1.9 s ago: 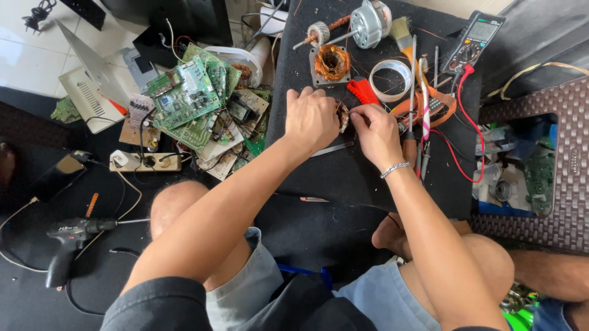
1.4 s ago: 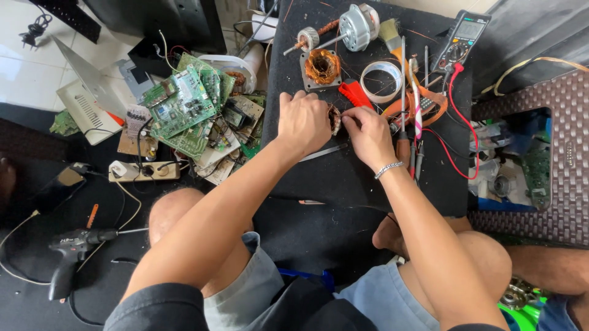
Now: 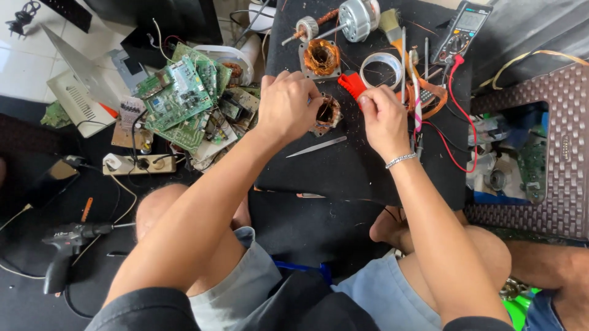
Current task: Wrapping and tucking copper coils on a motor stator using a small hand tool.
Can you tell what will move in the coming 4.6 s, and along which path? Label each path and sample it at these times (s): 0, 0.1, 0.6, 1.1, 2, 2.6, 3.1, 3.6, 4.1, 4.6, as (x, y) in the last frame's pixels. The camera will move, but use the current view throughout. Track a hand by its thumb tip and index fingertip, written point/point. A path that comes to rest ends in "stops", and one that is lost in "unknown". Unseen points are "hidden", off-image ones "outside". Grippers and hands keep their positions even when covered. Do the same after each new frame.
right hand: (364, 97)/(361, 103) (365, 95)/(361, 100) (357, 100)/(355, 101) (354, 101)/(352, 103) (348, 106)/(343, 103) (344, 109)/(341, 107) stops

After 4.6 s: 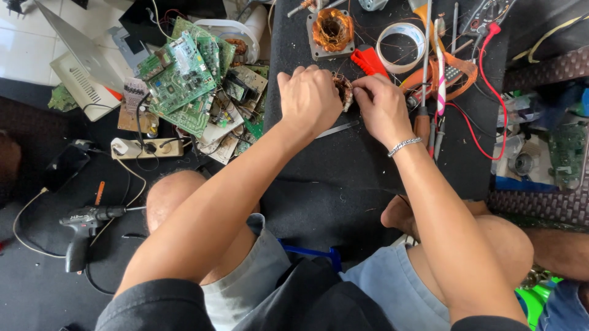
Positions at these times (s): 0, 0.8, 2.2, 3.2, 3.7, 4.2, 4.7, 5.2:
small round stator with dark copper coils: (340, 93) (340, 95) (326, 92) (326, 93) (326, 93) (326, 93) (328, 84) (330, 95)
left hand: (329, 89)/(327, 91) (331, 92)/(329, 91) (342, 77)/(332, 74) (338, 79)/(337, 79) (325, 72)/(322, 73) (324, 77)/(314, 77) (324, 80)/(316, 82) (316, 74)/(310, 78)
right hand: (357, 90)/(352, 87) (359, 91)/(352, 88) (352, 84)/(351, 76) (356, 83)/(355, 71) (363, 80)/(365, 78) (369, 79)/(383, 56) (355, 86)/(361, 61) (333, 92)/(341, 78)

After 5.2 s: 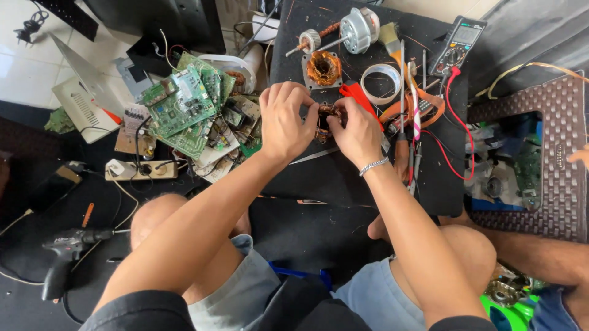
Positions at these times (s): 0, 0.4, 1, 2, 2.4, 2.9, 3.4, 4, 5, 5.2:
small round stator with dark copper coils: (325, 123) (322, 125) (328, 115) (332, 116) (331, 116) (331, 118) (331, 119) (327, 118) (318, 118) (314, 118)
left hand: (315, 106)/(310, 109) (302, 108)/(296, 111) (303, 114)/(303, 118) (312, 117)/(311, 121) (313, 118)/(313, 121) (315, 120)/(314, 121) (316, 120)/(316, 120) (316, 121)/(315, 121) (319, 118)/(317, 118) (317, 116)/(315, 117)
right hand: (329, 121)/(336, 108) (333, 114)/(333, 112) (339, 109)/(333, 101) (344, 112)/(337, 104) (343, 113)/(335, 105) (345, 112)/(337, 105) (343, 113)/(336, 105) (340, 111)/(334, 105) (340, 120)/(335, 112) (339, 120)/(334, 114)

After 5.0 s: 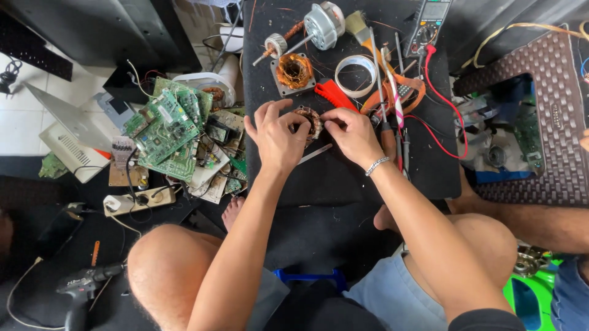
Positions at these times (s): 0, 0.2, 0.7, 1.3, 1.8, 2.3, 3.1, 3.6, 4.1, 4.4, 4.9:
small round stator with dark copper coils: (306, 124) (305, 124) (305, 123) (304, 123) (311, 124) (313, 118) (321, 126) (312, 127) (314, 131) (315, 131) (309, 131)
left hand: (307, 125)/(305, 126) (304, 124)/(303, 125) (302, 120)/(303, 123) (304, 122)/(303, 125) (314, 114)/(308, 116) (322, 123)/(324, 126) (329, 105)/(332, 107) (326, 148)/(317, 105) (322, 141)/(320, 110) (320, 142)/(321, 112) (328, 116)/(330, 114)
right hand: (328, 124)/(321, 117) (327, 124)/(321, 118) (329, 121)/(322, 117) (321, 130)/(322, 128) (335, 125)/(338, 128) (322, 117)/(330, 115) (341, 115)/(348, 120) (346, 109)/(330, 113) (339, 92)/(322, 99) (350, 79)/(332, 88) (334, 80)/(314, 84)

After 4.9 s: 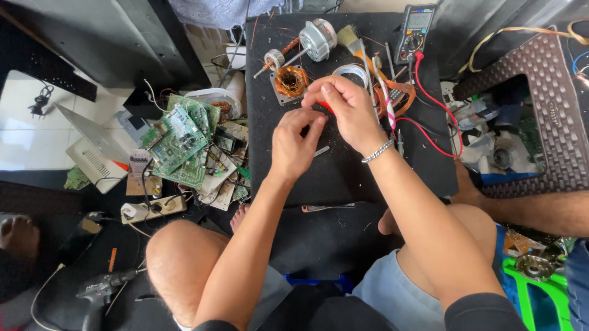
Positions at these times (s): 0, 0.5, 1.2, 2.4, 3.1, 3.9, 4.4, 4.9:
left hand: (322, 119)/(325, 118) (312, 106)/(323, 116) (326, 120)/(325, 129) (300, 107)/(300, 106) (301, 122)/(299, 120) (300, 138)/(296, 139) (302, 138)/(300, 140) (304, 138)/(302, 140)
right hand: (325, 86)/(308, 90) (337, 93)/(310, 92) (325, 111)/(316, 106) (335, 95)/(331, 103) (311, 121)/(306, 121) (330, 118)/(328, 101) stops

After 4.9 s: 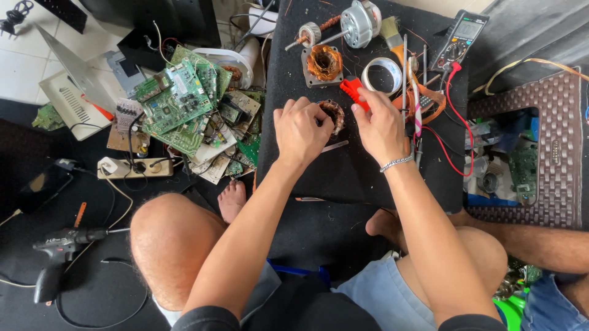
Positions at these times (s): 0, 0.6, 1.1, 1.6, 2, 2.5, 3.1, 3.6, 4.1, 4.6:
left hand: (326, 120)/(324, 122) (325, 119)/(323, 121) (323, 119)/(322, 121) (325, 119)/(322, 122) (326, 118)/(323, 121) (327, 119)/(325, 121) (325, 115)/(324, 118) (327, 108)/(326, 110) (327, 115)/(324, 117) (330, 117)/(328, 119)
right hand: (355, 105)/(359, 90) (352, 109)/(354, 95) (351, 110)/(353, 96) (350, 110)/(353, 97) (350, 110)/(352, 97) (351, 111)/(352, 98) (358, 108)/(355, 100) (344, 108)/(337, 110) (370, 101)/(367, 94) (364, 102)/(359, 96)

